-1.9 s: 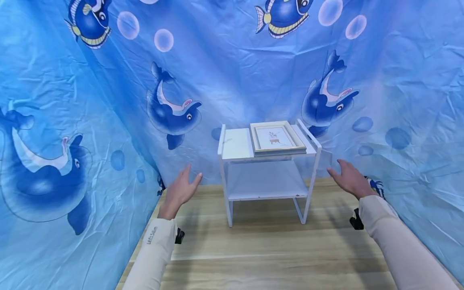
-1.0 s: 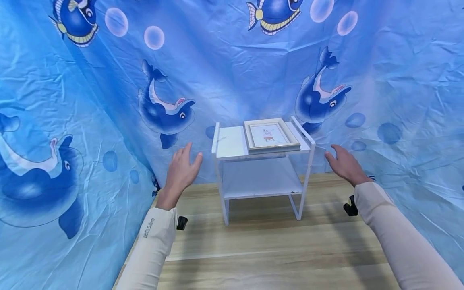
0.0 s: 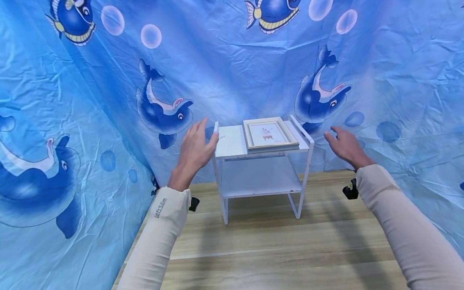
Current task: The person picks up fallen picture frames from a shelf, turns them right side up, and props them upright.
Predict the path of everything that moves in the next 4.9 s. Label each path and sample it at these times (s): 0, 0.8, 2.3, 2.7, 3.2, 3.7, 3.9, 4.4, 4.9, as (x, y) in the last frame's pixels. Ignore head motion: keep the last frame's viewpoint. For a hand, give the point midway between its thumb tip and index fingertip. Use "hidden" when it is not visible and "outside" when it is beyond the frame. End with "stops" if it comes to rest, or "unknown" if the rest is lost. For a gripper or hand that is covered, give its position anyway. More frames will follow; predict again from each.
left hand: (208, 123) (222, 115) (236, 124) (239, 128) (241, 133) (242, 132) (241, 132) (238, 135) (237, 131)
right hand: (327, 128) (313, 110) (280, 118) (278, 123) (278, 124) (277, 129) (278, 131) (279, 134) (282, 130)

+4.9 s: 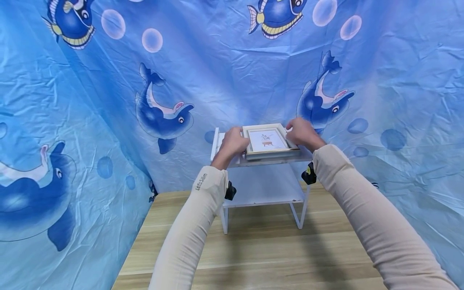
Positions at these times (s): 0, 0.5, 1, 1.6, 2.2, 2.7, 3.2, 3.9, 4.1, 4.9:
cream picture frame with plant print: (268, 140) (267, 138) (267, 135) (267, 132) (267, 129) (267, 127) (267, 125) (267, 123) stops
left hand: (240, 134) (241, 131) (241, 129) (241, 127) (241, 125) (241, 123) (241, 121) (241, 120) stops
right hand: (285, 133) (285, 131) (284, 129) (285, 126) (285, 124) (286, 121) (286, 119) (288, 116) stops

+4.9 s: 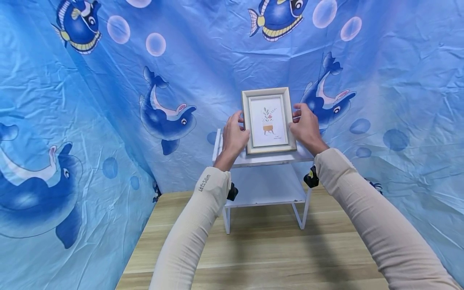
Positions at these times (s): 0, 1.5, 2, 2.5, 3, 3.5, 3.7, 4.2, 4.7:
right hand: (290, 114) (289, 114) (290, 113) (291, 112) (291, 112) (291, 112) (291, 111) (277, 90) (243, 87)

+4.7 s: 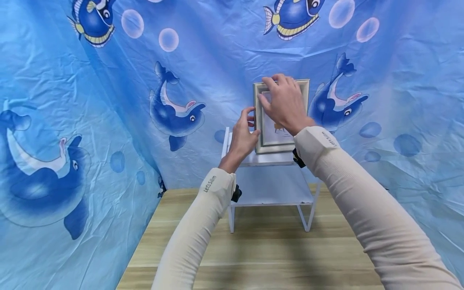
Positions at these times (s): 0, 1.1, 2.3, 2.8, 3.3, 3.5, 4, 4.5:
left hand: (253, 117) (253, 118) (250, 122) (257, 138) stops

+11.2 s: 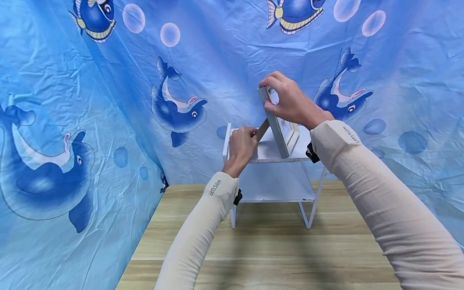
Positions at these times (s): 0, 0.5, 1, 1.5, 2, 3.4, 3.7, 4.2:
left hand: (255, 131) (256, 132) (256, 133) (256, 132) (253, 113) (266, 85) stops
right hand: (259, 93) (261, 93) (261, 93) (260, 93) (287, 77) (289, 118) stops

